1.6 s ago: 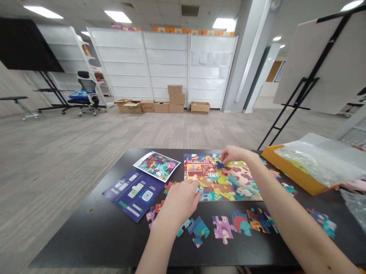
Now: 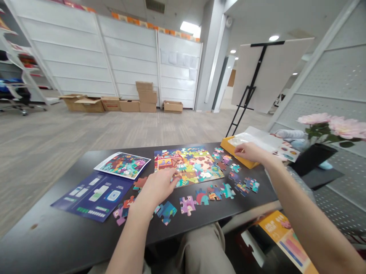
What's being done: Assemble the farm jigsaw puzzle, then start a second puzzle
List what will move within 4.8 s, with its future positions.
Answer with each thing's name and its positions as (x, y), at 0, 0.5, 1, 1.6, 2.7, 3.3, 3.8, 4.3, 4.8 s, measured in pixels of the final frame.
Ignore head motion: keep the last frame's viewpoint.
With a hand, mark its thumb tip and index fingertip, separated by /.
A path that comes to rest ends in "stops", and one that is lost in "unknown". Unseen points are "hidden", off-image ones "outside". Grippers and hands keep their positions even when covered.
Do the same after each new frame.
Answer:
purple and teal puzzle piece: (235, 167) (235, 167) (235, 165) (224, 149) (215, 151) (194, 172) (192, 177) stops
left hand: (178, 177)/(178, 174) (171, 173)/(171, 173) (169, 174)/(170, 173) (162, 172)/(163, 174) (163, 177)/(165, 176) (178, 185)/(178, 180) (184, 187)/(186, 181) stops
right hand: (237, 154)/(236, 156) (228, 165)/(226, 162) (237, 172)/(236, 169) (225, 148)/(223, 148) (214, 150)/(218, 153) (192, 174)/(195, 174) (191, 176)/(194, 176) (196, 173)/(197, 173) (195, 177)/(195, 176)

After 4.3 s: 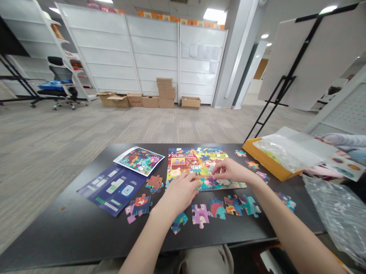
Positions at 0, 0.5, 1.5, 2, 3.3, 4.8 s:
left hand: (197, 191)/(201, 187) (198, 191)/(202, 186) (197, 191)/(200, 186) (197, 191)/(201, 186) (195, 191)/(197, 186) (175, 180)/(179, 176)
right hand: (212, 178)/(213, 178) (211, 182)/(210, 181) (214, 184)/(210, 180) (213, 183)/(208, 179) (212, 184)/(207, 180) (236, 156)/(242, 152)

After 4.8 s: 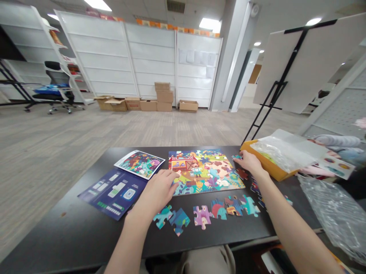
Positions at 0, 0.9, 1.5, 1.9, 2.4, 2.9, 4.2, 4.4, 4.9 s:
teal and pink puzzle piece: (237, 158) (213, 160) (204, 165) (204, 167) (204, 167) (205, 168) (218, 161) (234, 156) (237, 159)
left hand: (177, 182)/(180, 178) (189, 185)/(191, 182) (198, 192)/(199, 185) (201, 194)/(201, 184) stops
right hand: (234, 158)/(240, 154) (212, 162)/(211, 161) (204, 169)/(203, 167) (205, 171)/(204, 167) (206, 172)/(204, 169) (207, 169)/(206, 168) (219, 160)/(218, 158) (235, 153)/(234, 152) (219, 164)/(218, 164)

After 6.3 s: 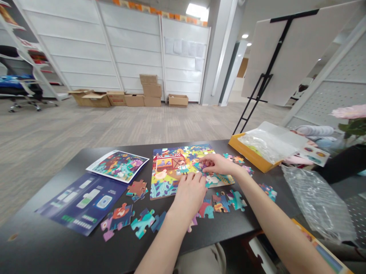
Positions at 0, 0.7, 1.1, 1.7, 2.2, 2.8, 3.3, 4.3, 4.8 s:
left hand: (206, 188)/(205, 181) (205, 188)/(203, 180) (205, 187)/(203, 180) (205, 187)/(203, 182) (204, 187)/(209, 182) (204, 188)/(209, 181) (205, 187)/(209, 180) (204, 189)/(207, 185) (180, 180)/(182, 178)
right hand: (203, 171)/(198, 164) (203, 174)/(199, 165) (202, 173)/(199, 164) (202, 174)/(199, 164) (210, 176)/(203, 164) (211, 179)/(204, 168) (211, 181)/(212, 175) (202, 169)/(200, 164) (203, 169)/(200, 163)

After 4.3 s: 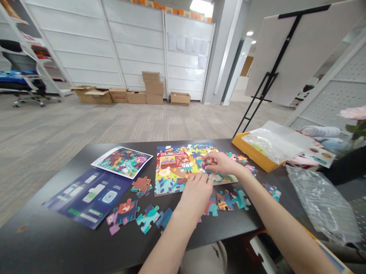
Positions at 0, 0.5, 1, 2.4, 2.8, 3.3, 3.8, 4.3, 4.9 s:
left hand: (208, 187)/(211, 184) (185, 177)/(187, 175) (183, 187)/(186, 177) (186, 190)/(187, 182) (196, 191)/(198, 182) (197, 189)/(202, 184) (194, 187)/(200, 184) stops
right hand: (205, 168)/(203, 163) (206, 167)/(203, 162) (205, 166)/(210, 160) (194, 178)/(195, 179) (204, 176)/(205, 174) (206, 179)/(208, 179) (204, 182)/(208, 179) stops

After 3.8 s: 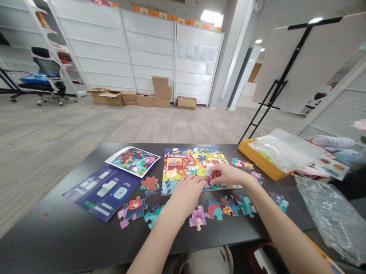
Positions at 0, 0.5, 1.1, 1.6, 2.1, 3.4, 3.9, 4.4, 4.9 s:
left hand: (200, 189)/(205, 187) (202, 191)/(204, 188) (201, 190)/(203, 188) (201, 190)/(200, 189) (183, 179)/(184, 174) (167, 193)/(165, 183) (168, 191)/(164, 181) (170, 180)/(169, 174) (165, 182)/(165, 177)
right hand: (209, 185)/(214, 182) (210, 184)/(212, 182) (210, 186)/(212, 181) (213, 179)/(214, 183) (212, 180)/(210, 177) (219, 191)/(208, 173) (227, 160)/(225, 158) (235, 164)/(238, 161) (241, 157)/(238, 154)

